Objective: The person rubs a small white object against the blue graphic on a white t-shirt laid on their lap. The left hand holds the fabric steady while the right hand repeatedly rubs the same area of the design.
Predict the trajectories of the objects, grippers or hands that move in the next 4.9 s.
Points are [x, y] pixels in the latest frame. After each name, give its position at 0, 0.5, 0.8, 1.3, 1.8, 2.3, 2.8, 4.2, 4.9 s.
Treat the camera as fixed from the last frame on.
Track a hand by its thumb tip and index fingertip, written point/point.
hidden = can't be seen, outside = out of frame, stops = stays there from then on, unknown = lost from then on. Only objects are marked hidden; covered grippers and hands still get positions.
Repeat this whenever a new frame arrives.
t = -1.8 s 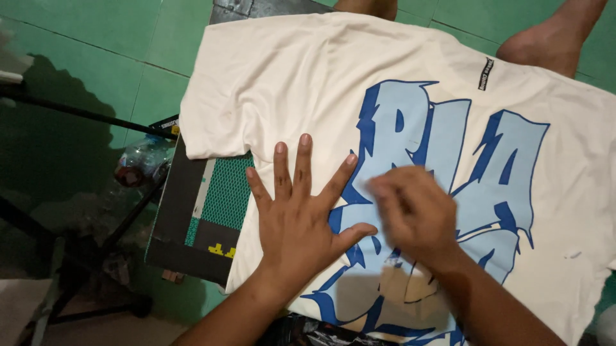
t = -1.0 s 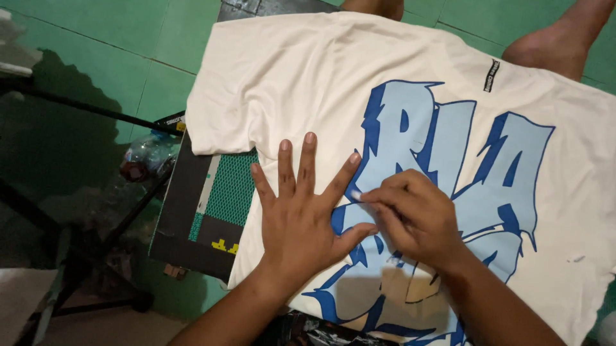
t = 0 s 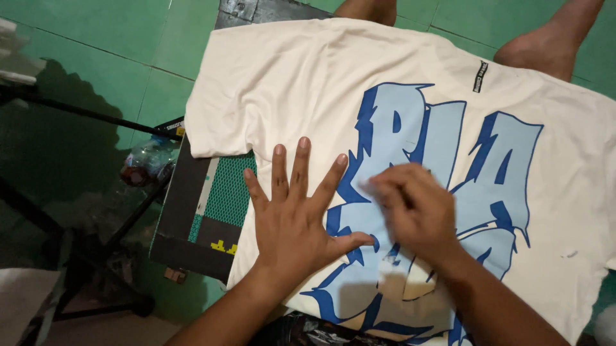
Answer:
small white wad: [365, 186] [343, 194] [341, 192] [348, 181] [343, 184] [356, 170] [381, 164] [357, 176] [340, 198]
left hand: [374, 242]/[344, 156] [375, 243]/[343, 155] [374, 238]/[342, 154] [374, 242]/[343, 154] [375, 240]/[341, 154] [375, 242]/[340, 153] [374, 243]/[340, 153] [371, 239]/[336, 158] [348, 220]/[348, 165]
right hand: [378, 186]/[367, 184] [355, 200]/[349, 192] [348, 199]/[347, 197] [365, 190]/[354, 179] [358, 190]/[351, 181] [372, 179]/[365, 171] [397, 165]/[389, 160] [368, 185]/[363, 175] [344, 206]/[343, 200]

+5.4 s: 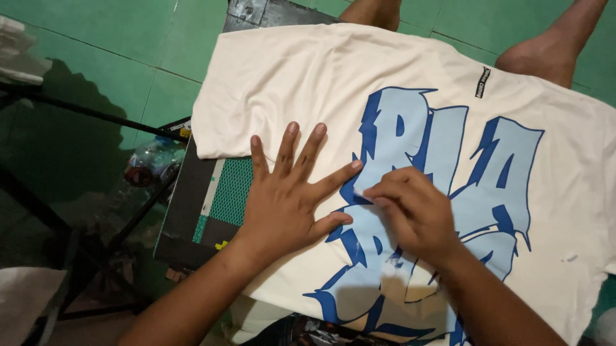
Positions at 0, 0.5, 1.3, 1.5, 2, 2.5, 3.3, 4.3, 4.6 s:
small white wad: [362, 195] [344, 201] [364, 192] [345, 202] [358, 194] [369, 196] [355, 200] [380, 186] [377, 187]
left hand: [354, 219]/[360, 161] [356, 234]/[372, 163] [357, 236]/[373, 161] [356, 235]/[372, 161] [358, 236]/[372, 162] [358, 236]/[372, 160] [358, 237]/[372, 160] [356, 237]/[372, 160] [368, 225]/[374, 161]
right hand: [380, 199]/[368, 187] [348, 208]/[349, 202] [389, 196]/[372, 189] [350, 209]/[351, 200] [380, 197]/[366, 193] [392, 199]/[377, 193] [368, 206]/[360, 199] [392, 189]/[388, 184] [392, 191]/[385, 184]

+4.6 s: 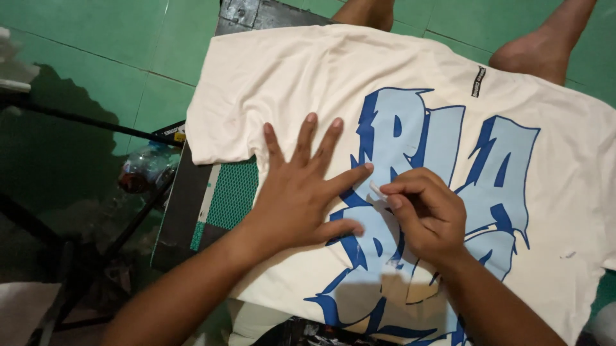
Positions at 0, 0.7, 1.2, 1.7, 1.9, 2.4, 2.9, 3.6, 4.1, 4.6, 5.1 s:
small white wad: [377, 191] [362, 197] [374, 188] [383, 194] [391, 192] [358, 197] [356, 193] [378, 186] [352, 195] [357, 203] [365, 203]
left hand: [368, 230]/[373, 165] [369, 225]/[376, 150] [371, 229]/[377, 150] [370, 229]/[376, 151] [370, 231]/[377, 150] [368, 227]/[377, 151] [369, 226]/[377, 152] [366, 242]/[376, 151] [370, 229]/[378, 162] stops
right hand: [393, 195]/[385, 188] [371, 211]/[374, 184] [394, 197]/[384, 192] [395, 201]/[397, 192] [399, 200]/[394, 186] [367, 209]/[364, 195] [359, 208]/[359, 193] [393, 185]/[384, 176] [351, 210]/[358, 193] [360, 214]/[362, 207] [378, 208]/[369, 202]

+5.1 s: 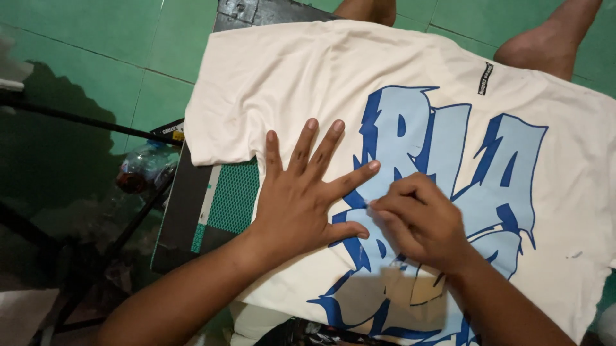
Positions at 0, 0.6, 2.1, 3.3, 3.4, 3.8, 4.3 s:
small white wad: [369, 205] [378, 202] [363, 197] [433, 155] [435, 154] [432, 165] [400, 171]
left hand: [370, 234]/[380, 161] [371, 237]/[378, 161] [363, 236]/[361, 145] [366, 235]/[363, 146] [366, 234]/[362, 146] [367, 225]/[364, 146] [399, 212]/[419, 128]
right hand: [382, 210]/[373, 203] [391, 204]/[381, 198] [377, 202]/[366, 190] [443, 161]/[437, 154] [445, 162]/[439, 152] [440, 176]/[440, 162] [399, 182]/[404, 172]

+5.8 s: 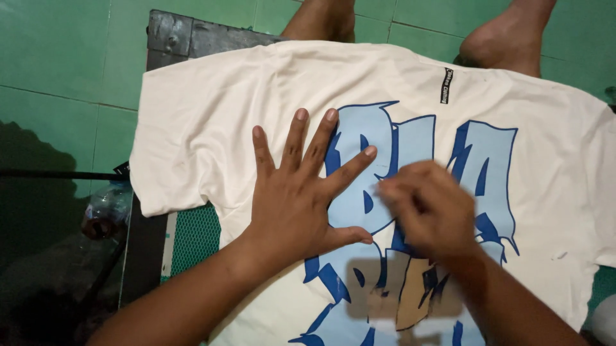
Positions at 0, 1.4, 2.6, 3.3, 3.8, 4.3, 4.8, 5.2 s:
small white wad: [375, 188] [360, 197] [405, 165] [379, 152] [365, 144] [366, 141] [363, 147] [372, 142]
left hand: [373, 243]/[375, 147] [377, 240]/[373, 148] [377, 210]/[350, 125] [371, 194]/[360, 118] [370, 195]/[357, 114] [372, 199]/[354, 112] [370, 193]/[354, 110] [372, 191]/[362, 115]
right hand: [384, 189]/[384, 188] [364, 210]/[367, 202] [418, 178]/[413, 167] [392, 166]/[387, 154] [366, 160]/[369, 146] [384, 147]/[373, 143] [367, 159]/[365, 146] [391, 144]/[381, 146]

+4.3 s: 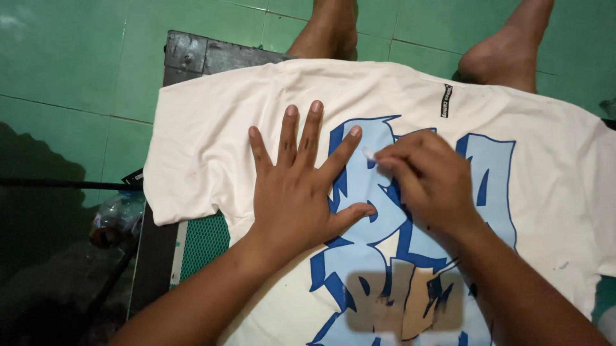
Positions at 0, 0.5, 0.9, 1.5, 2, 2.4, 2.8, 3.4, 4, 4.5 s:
small white wad: [371, 154] [367, 159] [376, 155] [376, 158] [367, 162] [368, 151] [378, 144] [407, 127] [395, 141] [341, 204]
left hand: [376, 210]/[358, 126] [374, 203]/[359, 124] [376, 201]/[366, 129] [374, 202]/[366, 129] [373, 203]/[365, 130] [373, 201]/[355, 124] [372, 205]/[355, 123] [354, 222]/[344, 134] [336, 241]/[342, 141] [353, 243]/[345, 141]
right hand: [388, 159]/[377, 155] [371, 170]/[370, 158] [394, 156]/[385, 158] [391, 153]/[385, 157] [374, 169]/[371, 171] [376, 158]/[376, 150] [392, 142]/[386, 142] [426, 121]/[415, 125] [412, 136]/[407, 140] [342, 218]/[343, 208]

